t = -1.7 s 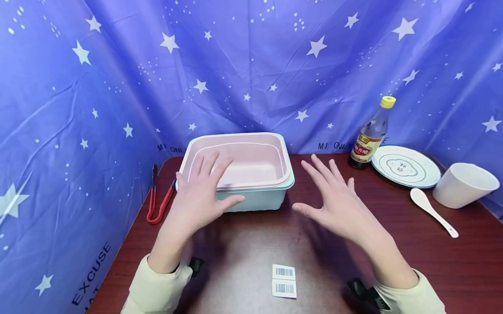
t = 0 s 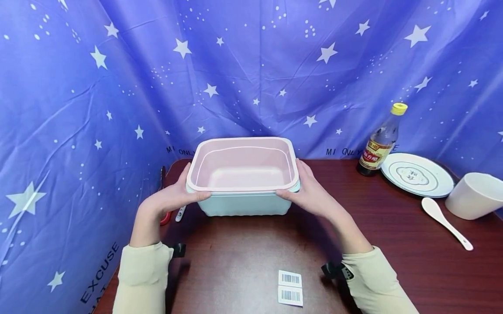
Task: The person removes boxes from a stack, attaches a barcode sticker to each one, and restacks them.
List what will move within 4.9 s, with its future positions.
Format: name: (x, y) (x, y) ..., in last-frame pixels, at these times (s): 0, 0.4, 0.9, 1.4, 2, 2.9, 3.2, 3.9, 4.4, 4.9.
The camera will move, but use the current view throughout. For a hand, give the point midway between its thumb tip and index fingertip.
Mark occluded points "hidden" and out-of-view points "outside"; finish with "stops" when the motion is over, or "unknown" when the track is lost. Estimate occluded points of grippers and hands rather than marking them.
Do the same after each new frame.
pink plastic basin: (244, 167) (242, 168) (242, 168) (243, 162) (243, 149) (269, 142) (283, 145) (330, 149) (358, 151) (379, 153)
left hand: (204, 177) (204, 179) (204, 180) (203, 171) (200, 156) (211, 151) (225, 152) (269, 152) (293, 152) (312, 161)
right hand: (287, 174) (285, 175) (286, 173) (289, 167) (300, 160) (335, 155) (350, 158) (396, 163) (427, 163) (453, 167)

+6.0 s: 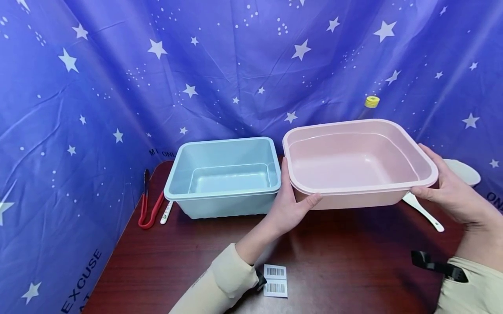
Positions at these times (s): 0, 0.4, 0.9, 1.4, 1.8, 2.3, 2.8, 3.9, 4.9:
pink plastic basin: (356, 164) (351, 170) (346, 176) (342, 179) (341, 180) (339, 175) stops
left hand: (306, 173) (306, 178) (306, 182) (304, 185) (305, 185) (296, 203) (279, 226) (265, 258) (267, 264)
right hand: (417, 166) (408, 173) (400, 177) (396, 180) (408, 177) (441, 148) (354, 175) (276, 262) (280, 271)

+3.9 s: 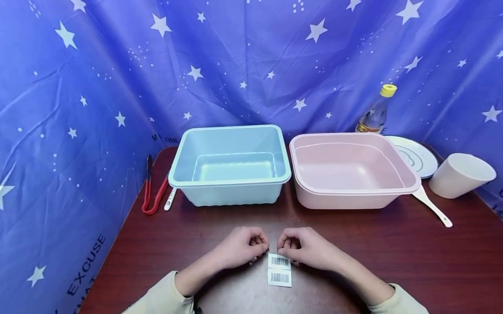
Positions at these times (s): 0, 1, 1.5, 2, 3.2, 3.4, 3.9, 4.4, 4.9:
white barcode sticker: (279, 262) (280, 255) (279, 255) (277, 253) (273, 232) (273, 232) (274, 233) (278, 233) (287, 224)
white barcode sticker: (280, 277) (278, 270) (278, 270) (279, 268) (276, 246) (276, 245) (278, 247) (277, 245) (274, 250)
light blue sticker backing sheet: (279, 270) (279, 263) (278, 263) (278, 260) (274, 239) stops
left hand: (271, 250) (273, 256) (270, 249) (272, 251) (276, 231) (276, 231) (277, 235) (274, 235) (271, 238)
right hand: (283, 255) (286, 263) (290, 249) (288, 256) (277, 238) (277, 238) (277, 240) (285, 233) (297, 217)

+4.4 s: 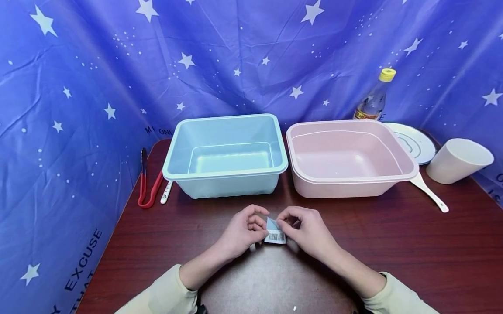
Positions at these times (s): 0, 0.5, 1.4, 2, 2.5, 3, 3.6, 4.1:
white barcode sticker: (276, 225) (284, 216) (275, 241) (276, 218) (277, 212) (309, 206) (335, 198) (339, 194)
left hand: (272, 227) (268, 230) (277, 230) (270, 218) (272, 214) (302, 214) (330, 209) (335, 206)
right hand: (282, 225) (294, 209) (279, 231) (285, 218) (291, 212) (321, 207) (349, 201) (351, 199)

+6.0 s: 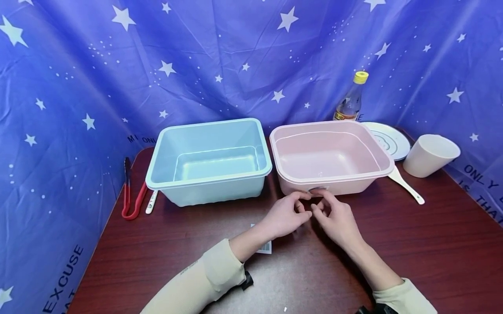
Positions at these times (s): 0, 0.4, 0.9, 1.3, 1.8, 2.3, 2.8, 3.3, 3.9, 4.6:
white barcode sticker: (265, 248) (265, 248) (265, 248) (265, 248) (265, 248) (258, 247) (256, 233) (254, 229) (257, 233) (256, 227)
light blue sticker backing sheet: (264, 243) (264, 243) (264, 243) (264, 243) (264, 243) (257, 241) (254, 226) (256, 219) (257, 222) (253, 218)
left hand: (315, 206) (298, 205) (263, 213) (250, 221) (253, 231) (255, 236) (255, 225) (258, 224) (261, 226) (251, 218)
right hand: (317, 200) (308, 205) (285, 216) (270, 217) (270, 217) (270, 217) (263, 233) (260, 234) (263, 235) (268, 232)

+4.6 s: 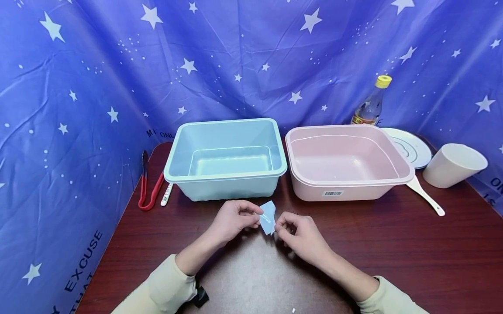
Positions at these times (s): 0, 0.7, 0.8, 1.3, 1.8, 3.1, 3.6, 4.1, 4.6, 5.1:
white barcode sticker: (270, 227) (272, 217) (272, 216) (275, 213) (276, 217) (262, 204) (242, 197) (235, 191) (235, 188) (236, 186)
light blue sticker backing sheet: (267, 217) (264, 229) (267, 236) stops
left hand: (265, 217) (259, 226) (262, 231) (261, 211) (279, 227) (258, 207) (238, 202) (230, 197) stops
right hand: (281, 232) (289, 227) (289, 226) (291, 225) (282, 226) (273, 209) (255, 205) (247, 199) stops

